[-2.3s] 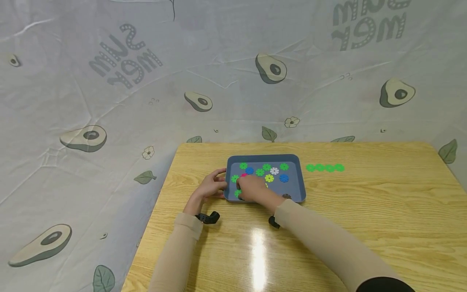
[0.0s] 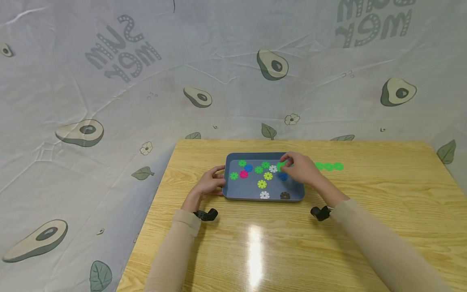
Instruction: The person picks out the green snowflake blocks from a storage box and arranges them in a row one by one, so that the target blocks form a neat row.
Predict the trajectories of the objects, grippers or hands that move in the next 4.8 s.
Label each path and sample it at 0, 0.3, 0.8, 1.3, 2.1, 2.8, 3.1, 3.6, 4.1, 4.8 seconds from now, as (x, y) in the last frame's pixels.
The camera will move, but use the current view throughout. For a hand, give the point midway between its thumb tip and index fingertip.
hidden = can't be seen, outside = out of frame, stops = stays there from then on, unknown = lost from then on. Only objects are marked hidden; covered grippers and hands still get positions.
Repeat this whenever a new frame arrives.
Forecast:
green snowflake block: (281, 165) (295, 162) (325, 158) (342, 160) (348, 164) stops
right hand: (285, 165) (300, 160) (329, 156) (348, 157) (354, 163) (356, 163) (349, 160) (324, 156) (297, 154) (272, 163)

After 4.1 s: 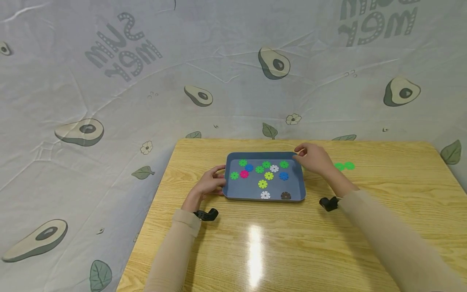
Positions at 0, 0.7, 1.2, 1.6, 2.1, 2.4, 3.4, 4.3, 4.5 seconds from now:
green snowflake block: (259, 170) (259, 170) (259, 170) (259, 170) (259, 170) (259, 170) (266, 168) (300, 159) (312, 158)
right hand: (298, 154) (273, 163) (266, 167) (265, 169) (265, 169) (265, 170) (272, 165) (307, 157) (318, 156)

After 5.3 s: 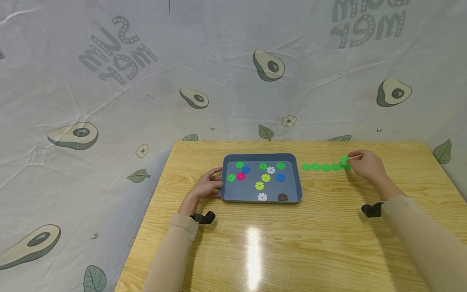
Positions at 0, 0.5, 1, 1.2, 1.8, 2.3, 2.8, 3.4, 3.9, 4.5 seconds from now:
green snowflake block: (344, 161) (355, 163) stops
right hand: (353, 158) (365, 160) (366, 165) (365, 165) (362, 161) (338, 155) (310, 154) (285, 156) (274, 161) (269, 164)

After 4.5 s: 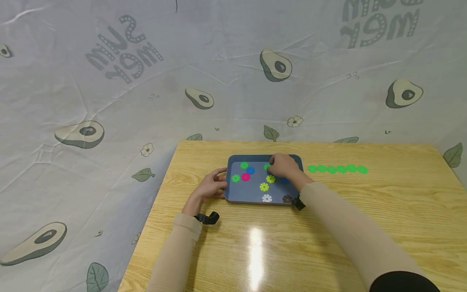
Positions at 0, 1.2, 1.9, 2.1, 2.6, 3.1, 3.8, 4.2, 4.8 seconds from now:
green snowflake block: (268, 167) (268, 166) (277, 161) (282, 159) (301, 154) (327, 155) (364, 161) (373, 164) (374, 168)
right hand: (274, 166) (275, 166) (283, 159) (289, 157) (308, 152) (334, 153) (373, 159) (383, 163) (385, 168)

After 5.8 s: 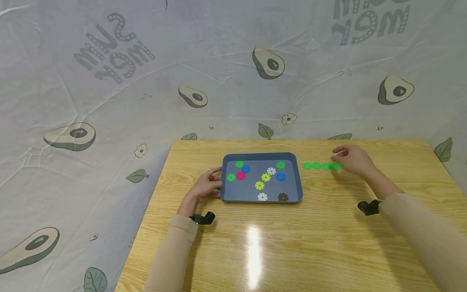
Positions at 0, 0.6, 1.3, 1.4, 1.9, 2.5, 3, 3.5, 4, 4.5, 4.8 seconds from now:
green snowflake block: (281, 165) (281, 165) (281, 165) (281, 165) (278, 166) (277, 166) (276, 166) (279, 166) (286, 161) (310, 151) (333, 149)
right hand: (336, 154) (301, 155) (285, 161) (284, 162) (284, 163) (282, 166) (281, 168) (283, 167) (290, 162) (312, 151) (336, 150)

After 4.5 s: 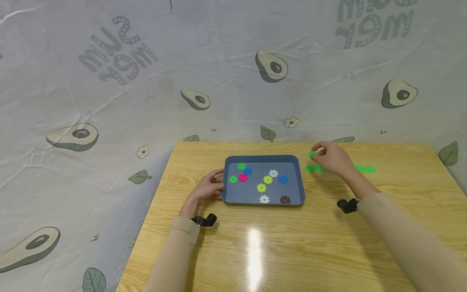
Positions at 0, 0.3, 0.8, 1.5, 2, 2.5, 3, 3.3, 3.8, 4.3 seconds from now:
green snowflake block: (313, 153) (336, 152) (371, 156) (383, 167) (380, 170) stops
right hand: (315, 154) (338, 153) (375, 155) (390, 165) (388, 168) (368, 158) (322, 154) (292, 157) (256, 168) (240, 177)

